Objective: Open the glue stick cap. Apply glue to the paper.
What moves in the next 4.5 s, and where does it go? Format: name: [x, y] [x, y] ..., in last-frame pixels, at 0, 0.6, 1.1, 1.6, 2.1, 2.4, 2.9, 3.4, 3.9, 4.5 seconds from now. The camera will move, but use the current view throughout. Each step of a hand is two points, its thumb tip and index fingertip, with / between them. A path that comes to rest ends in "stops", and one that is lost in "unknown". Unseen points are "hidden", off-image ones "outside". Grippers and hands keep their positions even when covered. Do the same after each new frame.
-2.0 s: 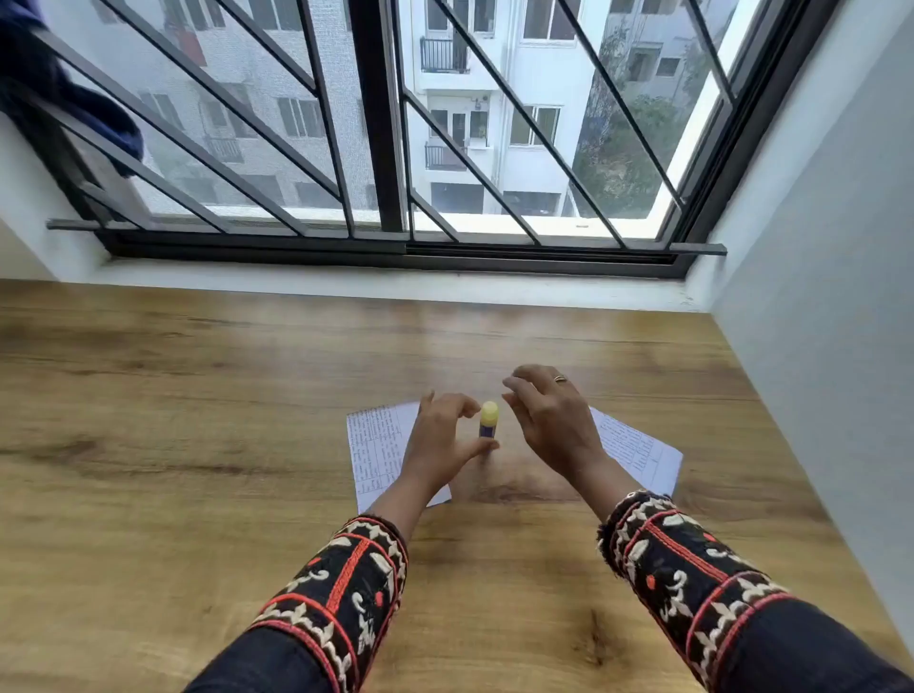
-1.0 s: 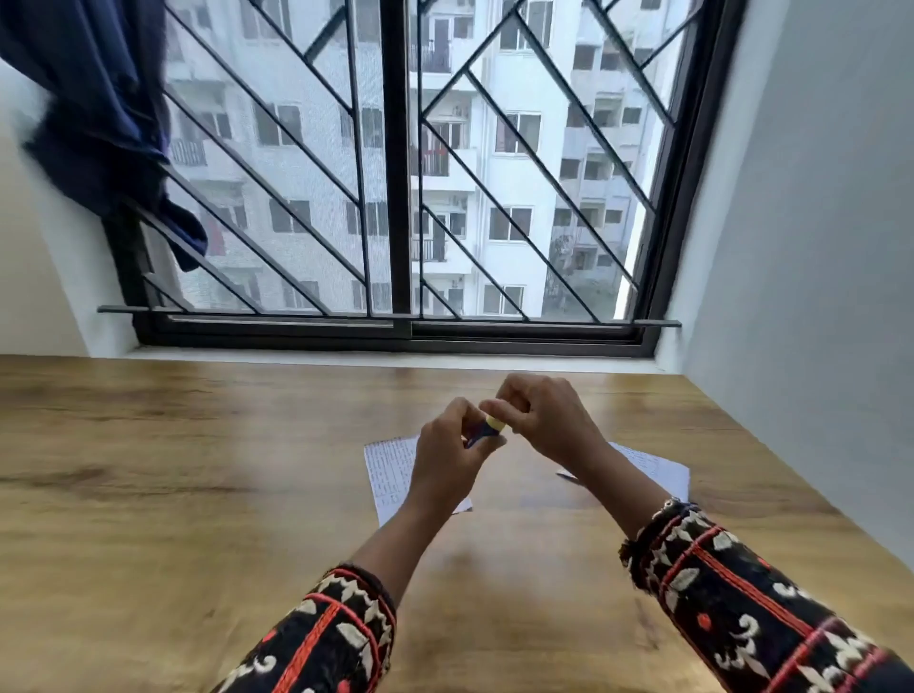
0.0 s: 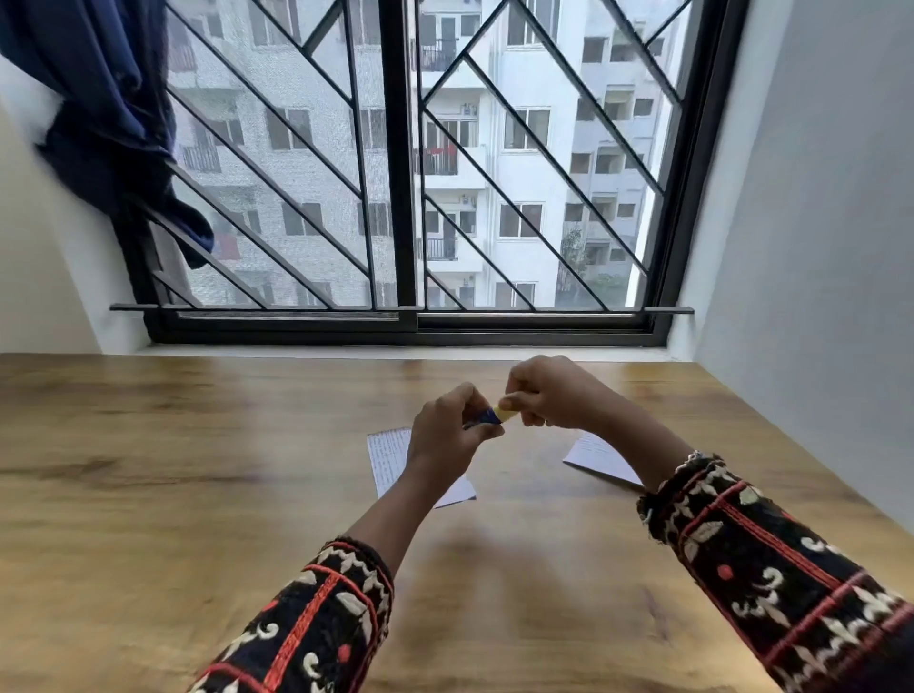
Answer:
blue glue stick: [487, 417] [496, 429] [491, 428] [487, 445] [488, 442] [508, 427] [524, 433] [526, 437] stops
yellow glue stick cap: [506, 412] [512, 422] [572, 390] [556, 478] [563, 496] hidden hidden hidden hidden hidden
left hand: [503, 431]/[487, 419] [512, 444]/[498, 432] [503, 446]/[496, 429] [495, 446]/[492, 432] [503, 439]/[487, 427] [523, 415]/[505, 407] [537, 425]/[528, 411] [542, 430]/[531, 419] [546, 428]/[534, 418] [549, 428]/[540, 418]
right hand: [500, 402]/[511, 406] [510, 420]/[510, 414] [566, 400]/[539, 385] [562, 487]/[550, 463] [561, 486]/[546, 446] [518, 462]/[515, 449] [533, 439]/[511, 451] [534, 451]/[517, 452] [541, 447]/[518, 453] [543, 448]/[523, 448]

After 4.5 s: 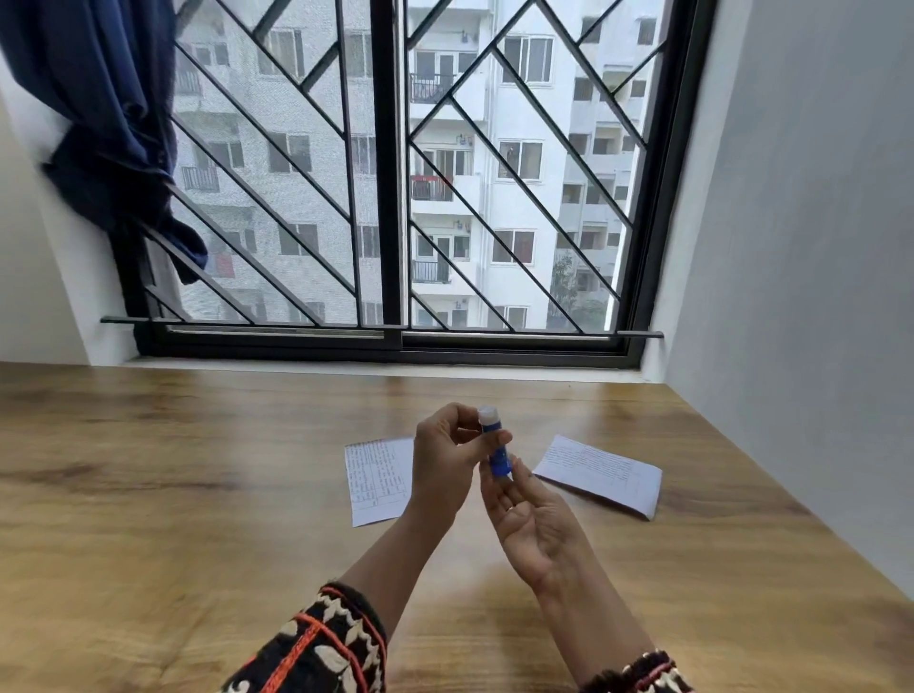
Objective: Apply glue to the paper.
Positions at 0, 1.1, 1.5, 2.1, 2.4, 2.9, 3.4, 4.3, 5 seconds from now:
blue glue stick: [494, 443] [497, 448] [491, 444] [482, 438] [484, 441] [531, 441] [521, 422] [394, 425] [373, 435]
flat handwritten paper sheet: [386, 479] [386, 479] [386, 479] [386, 479] [386, 479] [386, 479] [398, 487] [405, 504] [406, 505]
left hand: [510, 436]/[501, 426] [508, 444]/[503, 430] [502, 436]/[494, 424] [493, 429]/[487, 419] [494, 431]/[488, 420] [430, 430]/[433, 441] [401, 487]/[406, 487] [414, 503]/[419, 484] [416, 506]/[418, 483]
right hand: [506, 456]/[487, 456] [508, 454]/[482, 477] [499, 454]/[479, 461] [497, 438]/[465, 450] [500, 445]/[470, 459] [534, 432]/[516, 439] [525, 420]/[517, 425] [386, 427]/[388, 427] [367, 438]/[371, 435]

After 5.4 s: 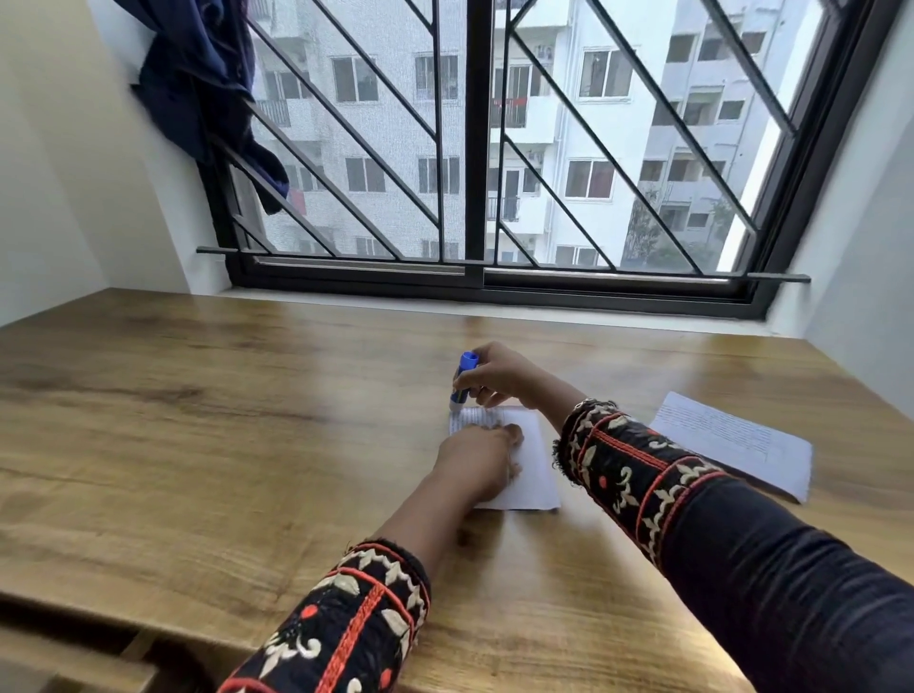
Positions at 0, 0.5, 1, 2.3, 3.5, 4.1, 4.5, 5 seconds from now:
blue glue stick: [463, 381] [485, 385] [514, 384] [542, 414] [577, 447] [597, 418] [568, 395] [550, 399]
flat handwritten paper sheet: [508, 459] [509, 458] [508, 459] [508, 459] [503, 471] [500, 485] [505, 473] [503, 473]
left hand: [511, 457]/[511, 433] [512, 457]/[512, 433] [513, 457]/[516, 434] [516, 459]/[515, 436] [514, 456]/[499, 431] [513, 466]/[512, 445] [517, 475]/[523, 456] [522, 472]/[523, 454]
right hand: [458, 386]/[460, 384] [483, 389]/[483, 384] [510, 389]/[510, 385] [537, 418]/[538, 413] [571, 449]/[565, 450] [587, 411]/[587, 418] [558, 399]/[562, 396] [545, 404]/[546, 402]

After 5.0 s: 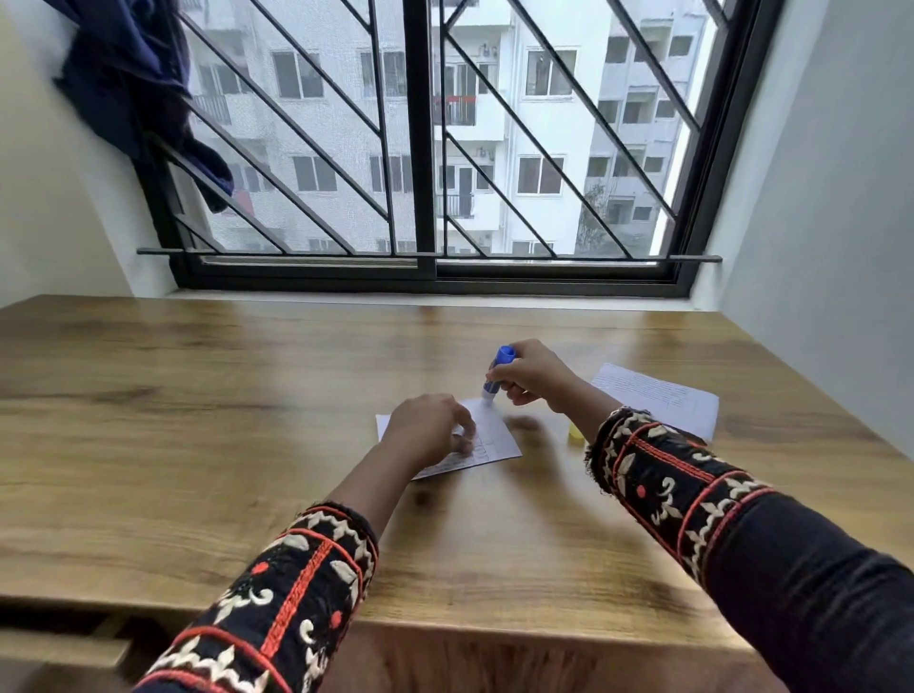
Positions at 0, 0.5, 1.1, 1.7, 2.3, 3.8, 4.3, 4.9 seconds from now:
blue glue stick: [497, 373] [490, 376] [504, 397] [515, 417] [512, 393] [481, 406] [486, 432] [499, 464]
flat handwritten paper sheet: [454, 439] [453, 439] [452, 440] [452, 443] [451, 468] [444, 467] stops
left hand: [473, 439]/[474, 425] [474, 439]/[475, 425] [471, 442]/[474, 425] [466, 442]/[473, 422] [452, 432]/[434, 421] [446, 452]/[429, 433] stops
right hand: [492, 378]/[494, 376] [483, 382]/[487, 376] [500, 402]/[499, 400] [508, 427]/[508, 421] [502, 396]/[502, 396] [472, 413]/[473, 411] [477, 440]/[479, 435] [487, 476]/[488, 468]

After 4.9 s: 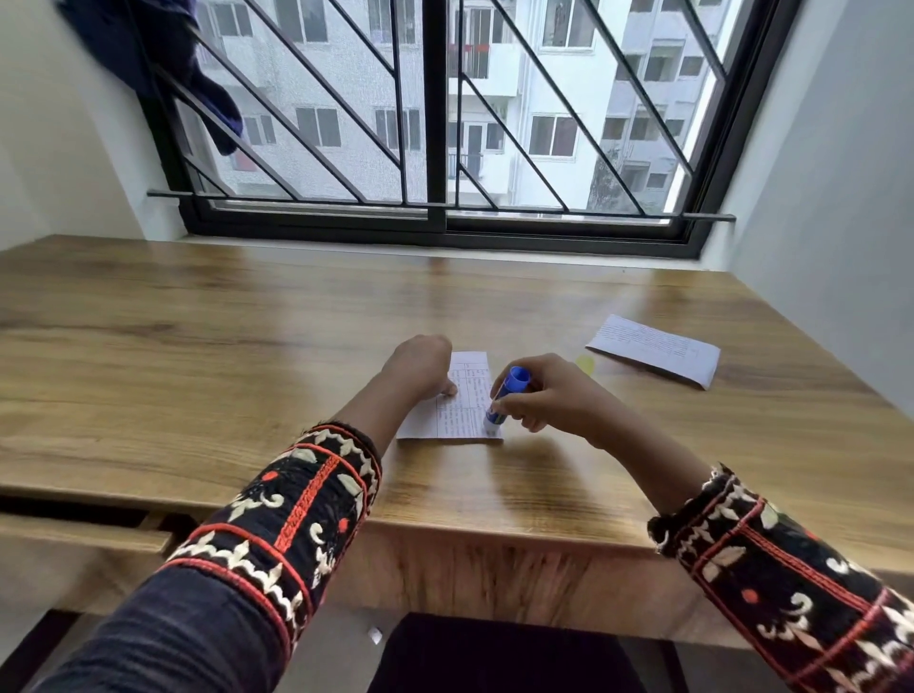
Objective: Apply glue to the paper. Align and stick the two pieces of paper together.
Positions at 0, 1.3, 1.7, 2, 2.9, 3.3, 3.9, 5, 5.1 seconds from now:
blue glue stick: [507, 397] [620, 378] [622, 380] [625, 362] stops
flat handwritten paper sheet: [451, 400] [483, 396] [481, 396] [475, 399] [462, 408] stops
curled handwritten paper sheet: [656, 349] [656, 349] [656, 349] [656, 349] [661, 344] [665, 332] [542, 240] [497, 391] [497, 392]
left hand: [454, 390]/[439, 370] [483, 380]/[473, 369] [482, 381]/[471, 373] [495, 367]/[481, 349] [624, 330]/[605, 357] [619, 331]/[607, 355] [529, 253]/[523, 250] [445, 347]/[442, 337] [444, 345]/[442, 337]
right hand: [496, 405]/[496, 400] [608, 396]/[614, 372] [620, 408]/[619, 373] [679, 366]/[671, 340] [670, 354]/[678, 334] [673, 337]/[688, 325] [557, 280]/[563, 262] [510, 363]/[510, 366] [509, 363]/[511, 367]

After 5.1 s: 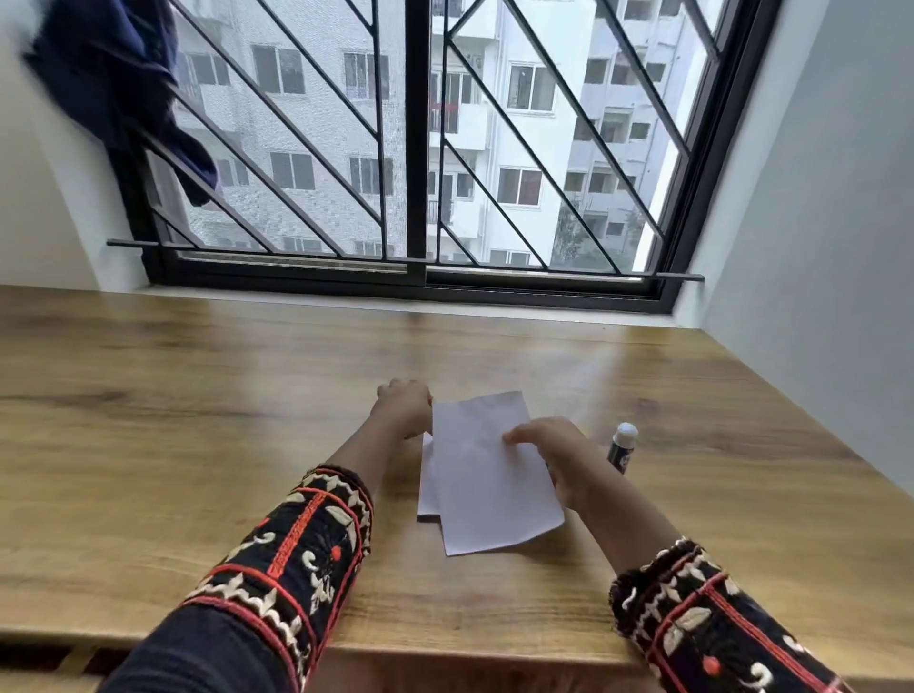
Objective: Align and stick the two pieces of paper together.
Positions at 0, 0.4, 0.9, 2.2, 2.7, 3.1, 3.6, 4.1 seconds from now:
flat handwritten paper sheet: [430, 480] [425, 479] [429, 476] [450, 447] stops
curled handwritten paper sheet: [491, 473] [491, 473] [501, 468] [511, 436] [512, 429] stops
left hand: [429, 413]/[426, 403] [428, 415]/[427, 413] [419, 420]/[425, 421] [455, 383]/[464, 363] [457, 378]/[464, 363] stops
right hand: [502, 437]/[503, 440] [501, 439]/[498, 447] [517, 433]/[504, 425] [524, 368]/[535, 364] [529, 362]/[546, 348] [530, 365]/[540, 359] [527, 366]/[534, 361] [529, 366]/[541, 365]

